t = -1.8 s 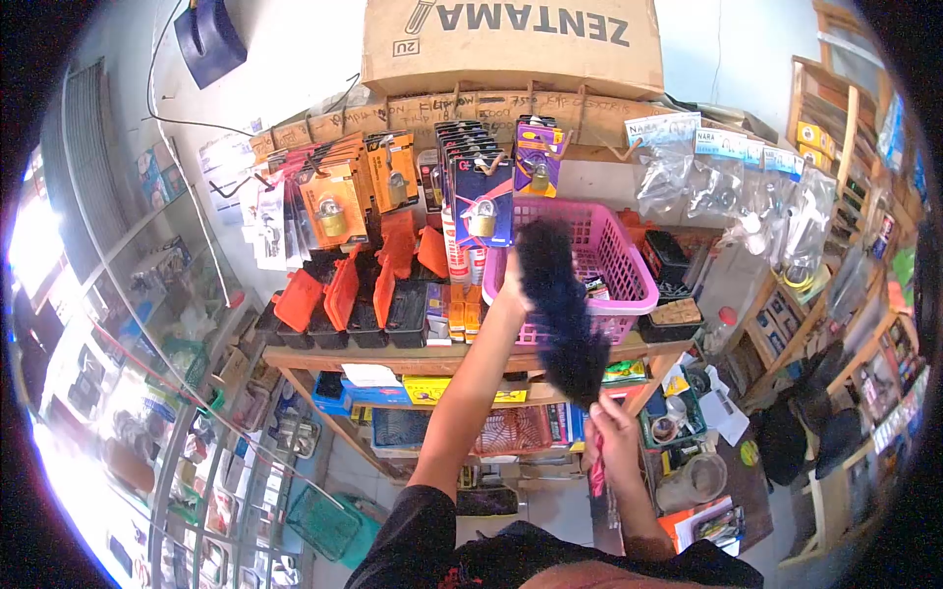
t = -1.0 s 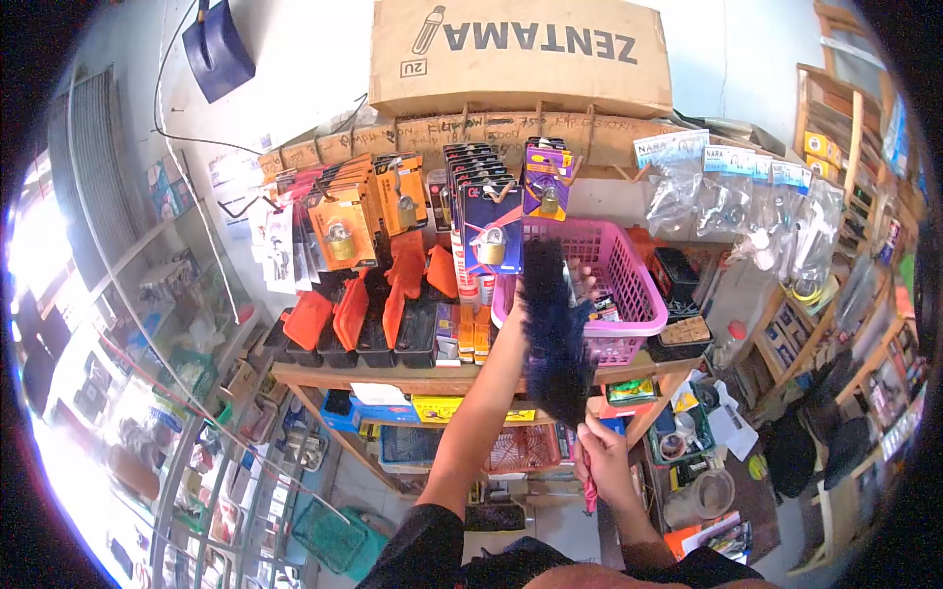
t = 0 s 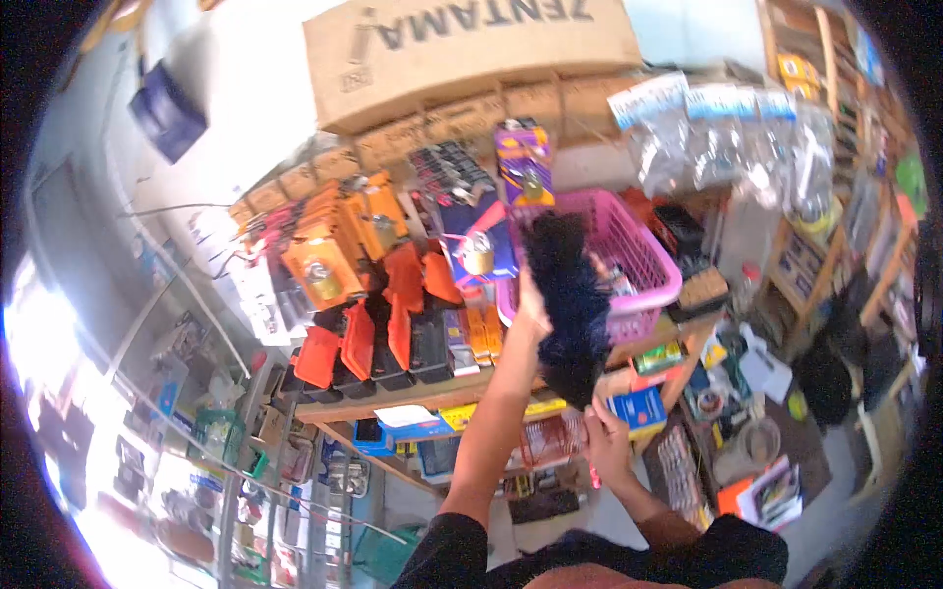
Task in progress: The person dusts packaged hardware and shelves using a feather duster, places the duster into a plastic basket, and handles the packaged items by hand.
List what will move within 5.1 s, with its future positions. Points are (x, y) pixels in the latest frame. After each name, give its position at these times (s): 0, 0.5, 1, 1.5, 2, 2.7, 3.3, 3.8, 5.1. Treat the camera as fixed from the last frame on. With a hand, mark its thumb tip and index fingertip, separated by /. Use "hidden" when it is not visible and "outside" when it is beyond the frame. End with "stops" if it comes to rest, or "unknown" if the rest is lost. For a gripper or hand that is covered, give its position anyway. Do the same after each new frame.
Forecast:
dark feather duster with pink handle: (572, 327) (597, 295) (586, 316) (704, 361) (506, 454) (514, 489) (488, 550) (455, 571) outside
left hand: (535, 246)/(583, 247) (551, 236)/(582, 231) (535, 239)/(575, 235) (541, 300)/(602, 322) (469, 430)/(503, 419) (455, 442)/(496, 427) (422, 513)/(472, 501) (413, 538)/(445, 536) (477, 572)/(518, 559)
right hand: (585, 417)/(584, 398) (636, 373)/(637, 351) (635, 391)/(633, 368) (666, 452)/(649, 466) (538, 514)/(541, 502) (547, 545)/(550, 532) outside/(533, 587) outside outside

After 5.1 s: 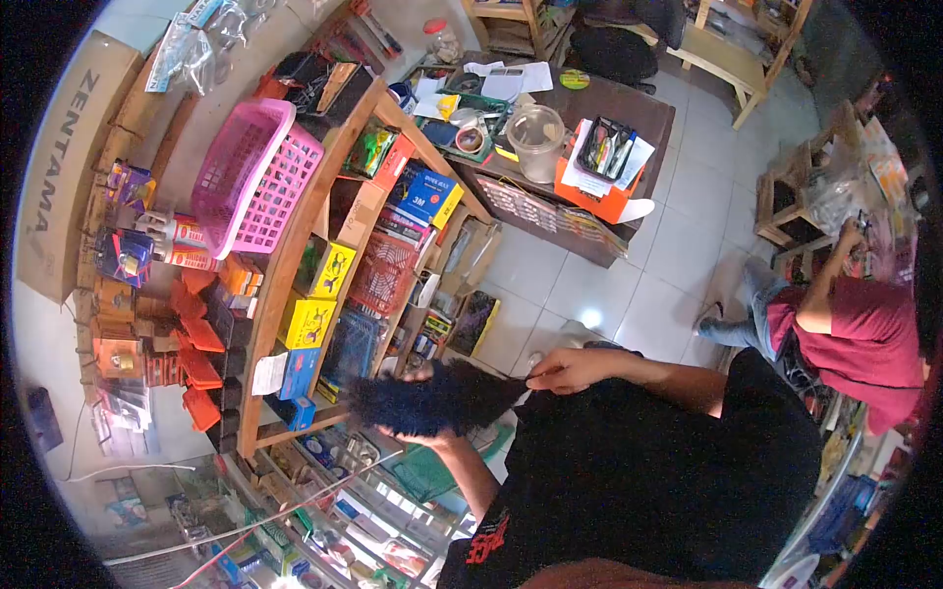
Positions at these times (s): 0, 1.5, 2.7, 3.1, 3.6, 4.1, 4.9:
dark feather duster with pink handle: (445, 401) (590, 297) (420, 448) (425, 466) (444, 485) (413, 423) (439, 324)
small purple blister pack with white back: hidden (417, 442) hidden hidden hidden hidden (353, 432)
left hand: (375, 425)/(389, 387) (386, 457)/(398, 436) (362, 467)/(361, 439) (393, 496)/(380, 481) (442, 529)/(417, 514) (399, 507)/(373, 484) (353, 456)/(330, 418)
right hand: (532, 386)/(551, 395) (615, 306)/(619, 313) (483, 431)/(483, 432) (464, 435)/(471, 433) (449, 439)/(454, 435) (438, 357)/(446, 357) (462, 316)/(460, 317)

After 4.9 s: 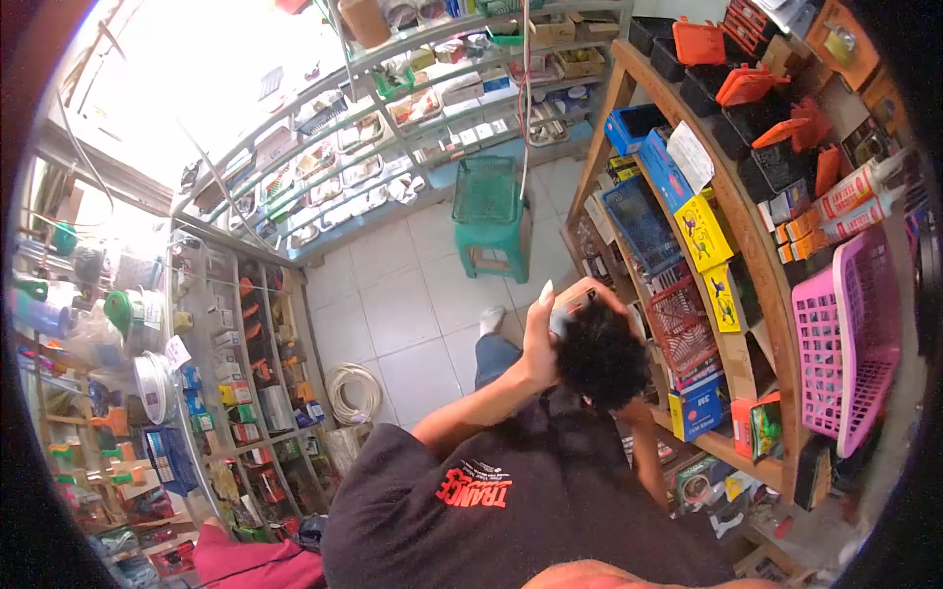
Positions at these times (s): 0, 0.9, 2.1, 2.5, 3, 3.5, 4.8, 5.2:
dark feather duster with pink handle: (601, 368) (553, 346) (597, 196) (583, 214) (589, 226) (590, 241) (607, 268) (608, 271)
small purple blister pack with white back: (575, 305) (501, 313) hidden hidden hidden hidden hidden hidden
left hand: (547, 281)/(610, 281) (465, 289)/(528, 302) (571, 194)/(604, 201) (561, 183)/(597, 188) (551, 160)/(591, 162) (550, 166)/(593, 166) (632, 244)/(668, 250) (639, 223)/(666, 232)
right hand: (589, 396)/(591, 388) (601, 406)/(604, 394) (633, 300)/(628, 317) (627, 300)/(620, 322) (625, 330)/(620, 341) (629, 350)/(635, 320) (638, 376)/(638, 350) (635, 383)/(641, 353)

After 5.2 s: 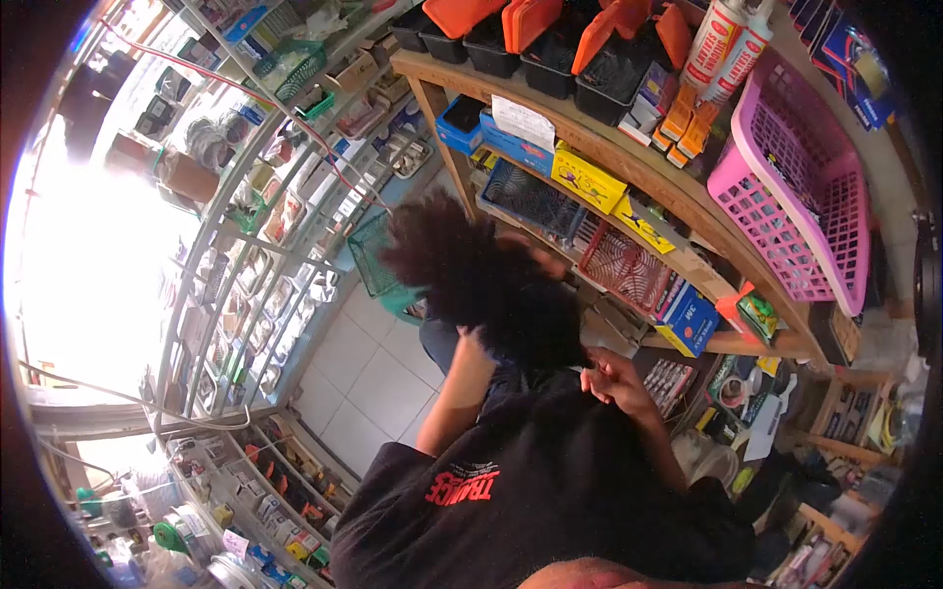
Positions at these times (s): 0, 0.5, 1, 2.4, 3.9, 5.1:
dark feather duster with pink handle: (504, 294) (490, 335) (486, 348) (504, 341) (550, 324) (551, 296)
left hand: (484, 260)/(519, 247) (403, 283)/(444, 253) (423, 296)/(461, 266) (396, 305)/(447, 268) (453, 250)/(501, 228) (475, 237)/(518, 213)
right hand: (592, 380)/(582, 349) (597, 383)/(594, 384) (599, 396)/(607, 399) (596, 390)/(598, 400) (626, 381)/(618, 391) (628, 364)/(624, 375)

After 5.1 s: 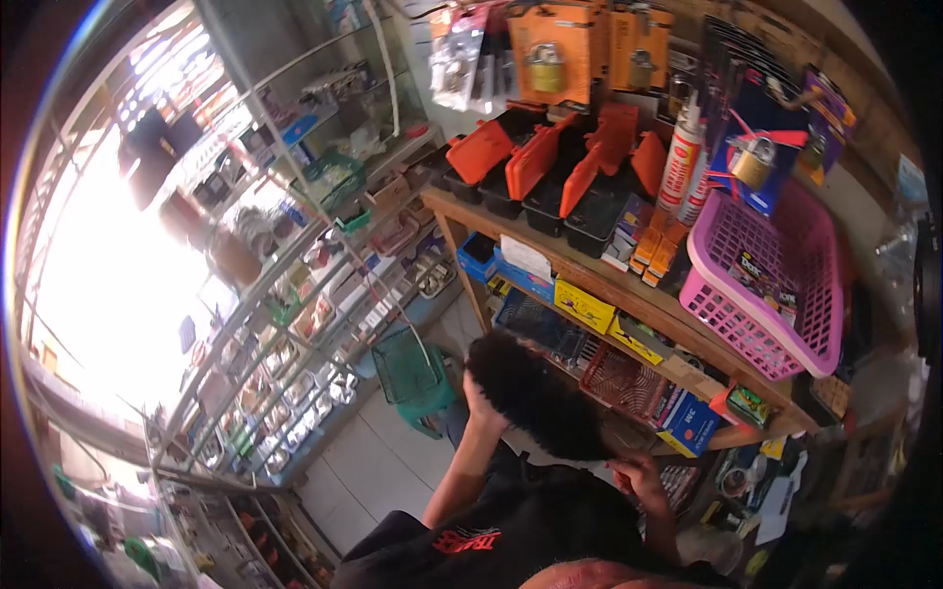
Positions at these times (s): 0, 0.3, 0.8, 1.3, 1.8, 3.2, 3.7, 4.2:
dark feather duster with pink handle: (545, 405) (555, 401) (522, 418) (521, 425) (520, 407) (545, 398) (556, 391) (582, 417)
small purple blister pack with white back: hidden (487, 329) (490, 353) (493, 377) hidden hidden hidden (554, 339)
left hand: (479, 353)/(514, 334) (481, 347)/(525, 332) (444, 373)/(484, 353) (463, 383)/(490, 363) (432, 380)/(467, 358) (497, 354)/(523, 342) (490, 303)/(534, 297) (529, 320)/(570, 322)
right hand: (614, 461)/(610, 471) (613, 463)/(608, 471) (595, 469)/(594, 481) (602, 470)/(604, 480) (596, 457)/(594, 471) (596, 454)/(586, 469) (599, 458)/(590, 451) (614, 484)/(609, 479)

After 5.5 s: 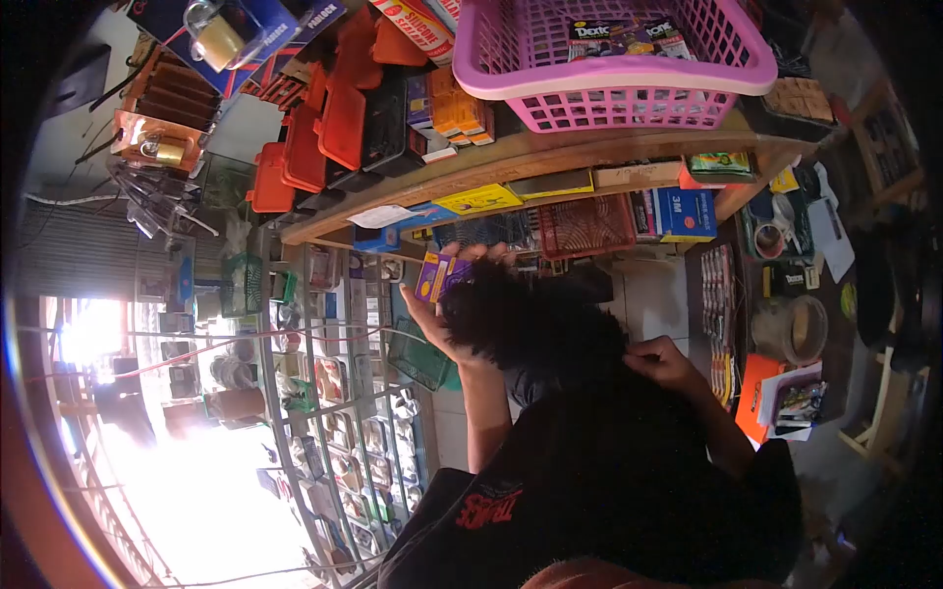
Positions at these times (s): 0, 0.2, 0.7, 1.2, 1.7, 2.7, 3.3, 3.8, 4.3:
dark feather duster with pink handle: (542, 324) (532, 319) (538, 322) (554, 309) (555, 308) (568, 311) (552, 300) (552, 310) (538, 323)
small purple blister pack with white back: (443, 278) (454, 262) (460, 268) (445, 287) (450, 281) (449, 289) (447, 289) (439, 296) (401, 324)
left hand: (409, 289)/(459, 243) (421, 289)/(471, 250) (429, 296)/(473, 255) (422, 290)/(463, 252) (425, 290)/(455, 260) (408, 289)/(446, 251) (429, 288)/(466, 253) (414, 300)/(455, 269) (369, 329)/(413, 290)
right hand: (627, 361)/(626, 358) (623, 361)/(619, 353) (631, 361)/(638, 363) (633, 355)/(635, 353) (635, 357)/(633, 354) (646, 357)/(649, 365) (636, 348)/(644, 365) (636, 348)/(647, 365) (626, 356)/(632, 371)

